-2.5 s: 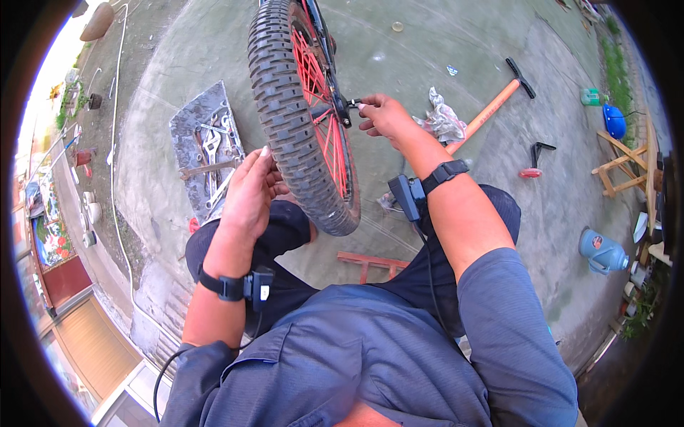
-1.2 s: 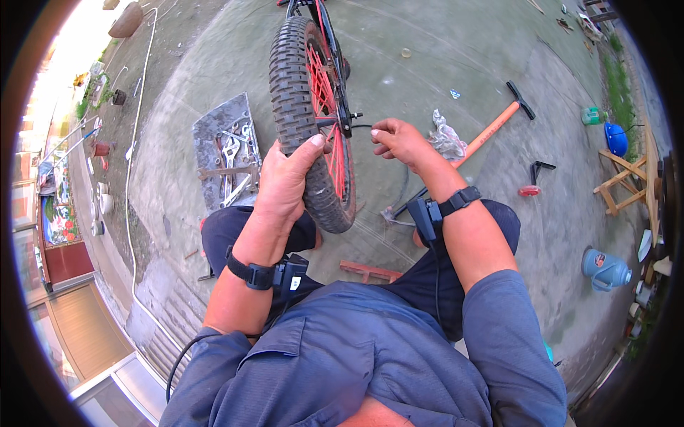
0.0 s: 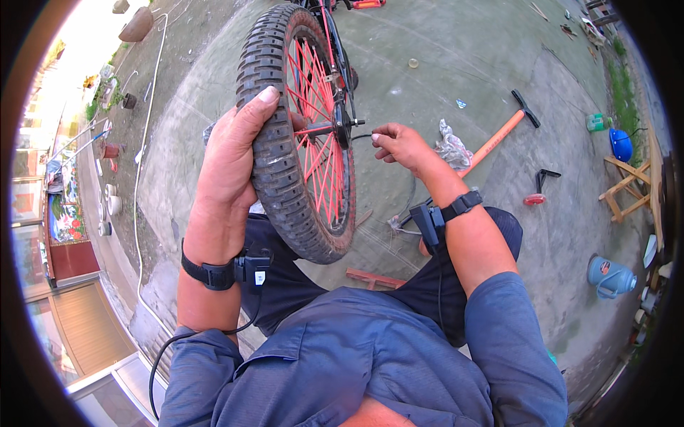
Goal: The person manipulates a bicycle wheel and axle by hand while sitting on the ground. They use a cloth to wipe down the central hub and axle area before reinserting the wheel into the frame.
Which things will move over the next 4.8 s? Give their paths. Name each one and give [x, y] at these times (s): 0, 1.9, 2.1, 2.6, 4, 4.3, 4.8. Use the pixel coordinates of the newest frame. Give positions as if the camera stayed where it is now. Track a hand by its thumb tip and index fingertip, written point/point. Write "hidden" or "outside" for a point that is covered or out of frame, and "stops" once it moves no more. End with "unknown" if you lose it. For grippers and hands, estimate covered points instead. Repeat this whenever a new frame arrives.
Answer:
bicycle wheel with red spokes: [299, 131] [286, 128] [285, 124] [279, 116] [303, 131] [309, 133] [314, 132]
left hand: [271, 91]/[291, 109] [236, 94]/[268, 113] [226, 84]/[266, 104] [203, 79]/[253, 88] [298, 177]/[300, 158] [311, 180]/[309, 162] [320, 179]/[317, 163]
right hand: [374, 137]/[372, 134] [339, 141]/[354, 114] [339, 134]/[354, 106] [340, 119]/[352, 98] [341, 132]/[358, 121] [343, 139]/[360, 125] [346, 144]/[358, 130]

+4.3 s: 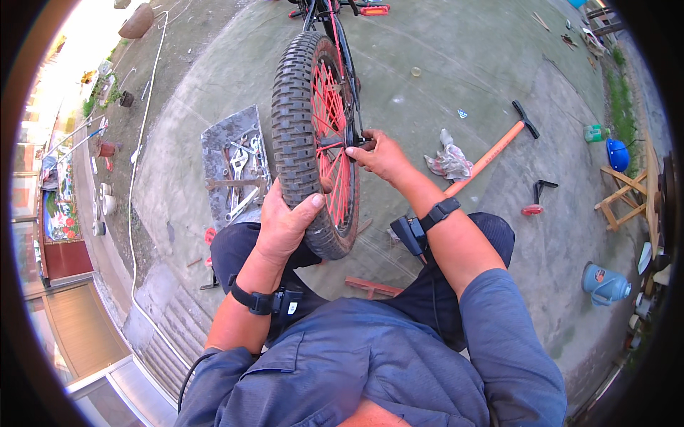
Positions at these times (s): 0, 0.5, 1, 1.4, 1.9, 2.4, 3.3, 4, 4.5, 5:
left hand: [321, 196]/[318, 175] [330, 194]/[324, 175] [335, 198]/[327, 172] [332, 199]/[325, 171] [314, 178]/[324, 167] [286, 137]/[318, 142] stops
right hand: [348, 149]/[364, 135] [350, 155]/[361, 140] [354, 154]/[365, 142] [355, 153]/[365, 142] [342, 173]/[339, 171] [335, 185]/[326, 175] stops

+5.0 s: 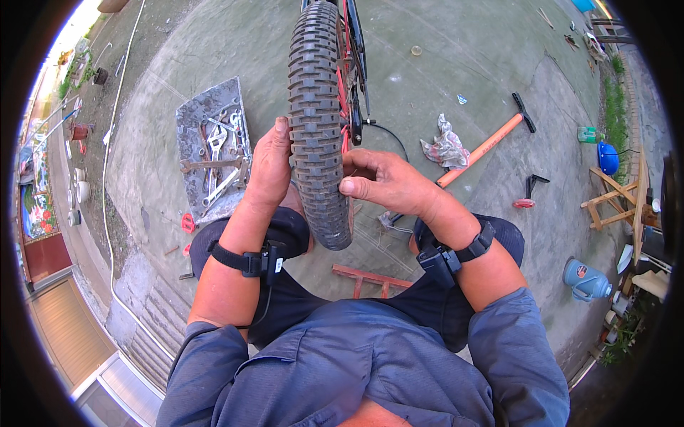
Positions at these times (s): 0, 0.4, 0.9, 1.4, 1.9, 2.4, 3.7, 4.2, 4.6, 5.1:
left hand: [276, 118]/[314, 122] [274, 119]/[312, 121] [275, 118]/[313, 122] [275, 117]/[313, 120] [273, 118]/[311, 122] [274, 117]/[311, 121] [275, 119]/[314, 123] [275, 121]/[317, 123] [275, 124]/[316, 121] [295, 154]/[329, 147]

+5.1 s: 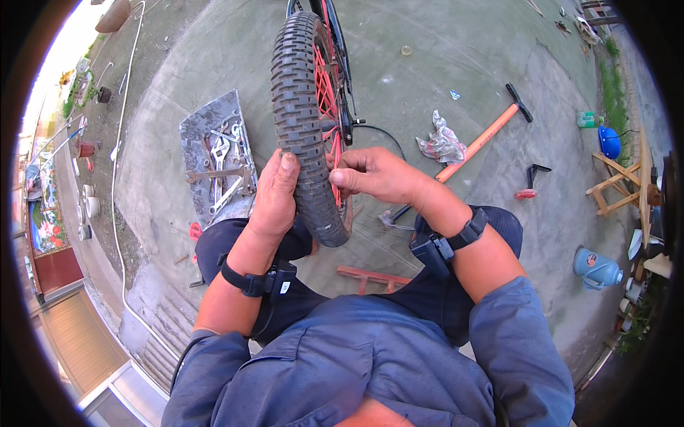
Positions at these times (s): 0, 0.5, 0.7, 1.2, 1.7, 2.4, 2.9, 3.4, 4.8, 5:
bicycle wheel with red spokes: [312, 127] [308, 140] [313, 141] [318, 133] [318, 132] [311, 110] [306, 112] [323, 105] [360, 104] [340, 115]
left hand: [282, 154]/[316, 147] [215, 104]/[282, 111] [228, 90]/[291, 102] [244, 82]/[298, 95] [239, 76]/[291, 86] [243, 32]/[293, 51] [248, 20]/[302, 41] [232, 67]/[260, 71] [293, 110]/[299, 115] [282, 108]/[290, 112]
right hand: [333, 171]/[338, 184] [408, 91]/[390, 117] [411, 91]/[393, 117] unknown

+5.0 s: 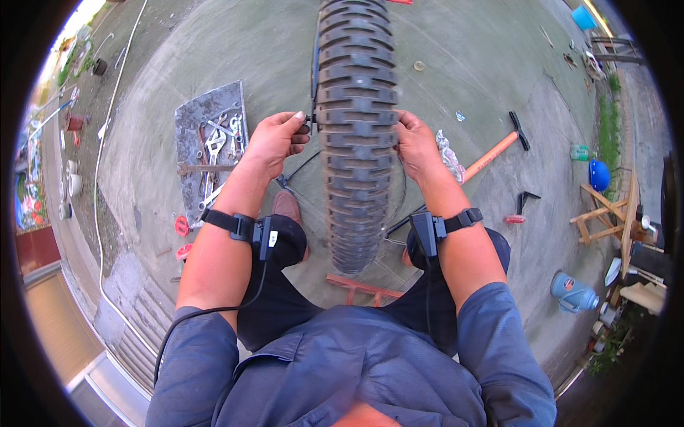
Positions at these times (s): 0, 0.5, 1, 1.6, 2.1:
bicycle wheel with red spokes: [356, 128] [319, 123] [320, 121] [316, 120] [372, 123]
right hand: [386, 118]/[379, 114] [381, 114]/[375, 120] [395, 107]/[379, 120] [384, 114]/[376, 120] [392, 114]/[385, 118]

